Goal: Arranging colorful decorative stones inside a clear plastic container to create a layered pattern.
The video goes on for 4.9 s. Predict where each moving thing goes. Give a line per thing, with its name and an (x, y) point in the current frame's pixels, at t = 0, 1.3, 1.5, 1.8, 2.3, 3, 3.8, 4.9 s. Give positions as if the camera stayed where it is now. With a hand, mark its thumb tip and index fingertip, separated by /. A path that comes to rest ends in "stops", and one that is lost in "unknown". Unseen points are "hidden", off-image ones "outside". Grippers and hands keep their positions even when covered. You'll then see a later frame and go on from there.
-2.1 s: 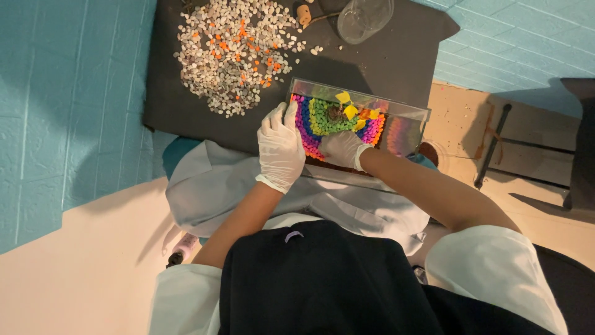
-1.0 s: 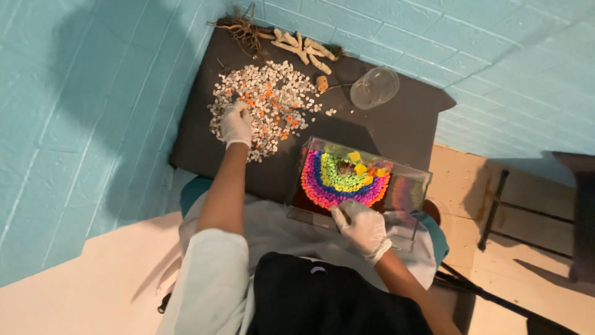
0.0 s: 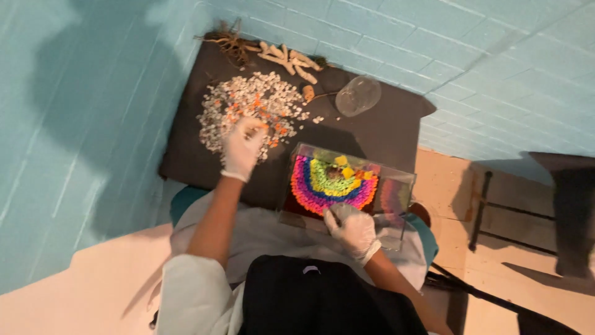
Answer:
small orange stone: (264, 128) (338, 209) (338, 210) (342, 209) hidden hidden hidden hidden
left hand: (265, 128)/(262, 125) (336, 209)/(334, 205) (335, 209)/(333, 204) (318, 196)/(316, 195) (316, 191)/(317, 191) (314, 188)/(317, 188) (313, 191)/(316, 189) (228, 119)/(225, 120)
right hand: (326, 212)/(332, 215) (339, 216)/(342, 212) (341, 215)/(341, 208) (338, 214)/(334, 208) (326, 215)/(329, 214) (324, 211)/(331, 209) (321, 213)/(325, 210) (319, 208)/(329, 220)

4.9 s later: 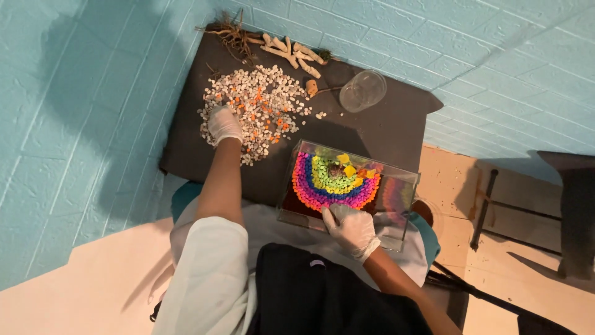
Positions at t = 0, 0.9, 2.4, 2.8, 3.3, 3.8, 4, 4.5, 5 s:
left hand: (231, 115)/(228, 117) (283, 157)/(282, 151) (303, 186)/(303, 164) (302, 186)/(306, 166) (301, 185)/(306, 166) (301, 187)/(305, 166) (301, 185)/(305, 166) (263, 151)/(264, 140) (229, 110)/(226, 108)
right hand: (323, 210)/(333, 222) (325, 207)/(326, 210) (332, 210)/(332, 207) (329, 212)/(336, 212) (330, 209)/(338, 210) (328, 212)/(335, 209) (328, 210)/(332, 206) (322, 212)/(330, 218) (317, 211)/(328, 220)

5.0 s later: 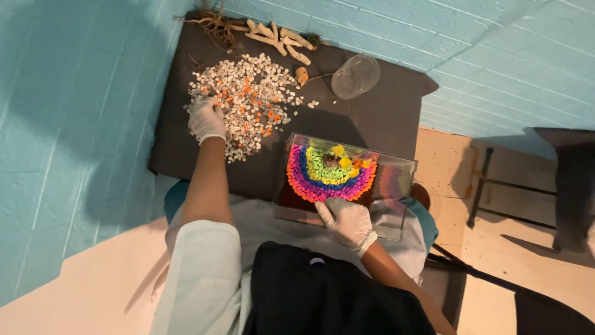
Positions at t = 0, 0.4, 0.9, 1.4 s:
small orange stone: hidden hidden (277, 153) (336, 203)
left hand: (220, 104)/(216, 102) (219, 104)/(214, 103) (275, 154)/(273, 153) (333, 205)/(334, 203)
right hand: (317, 206)/(329, 214) (316, 207)/(330, 216) (319, 202)/(327, 207) (332, 207)/(336, 198)

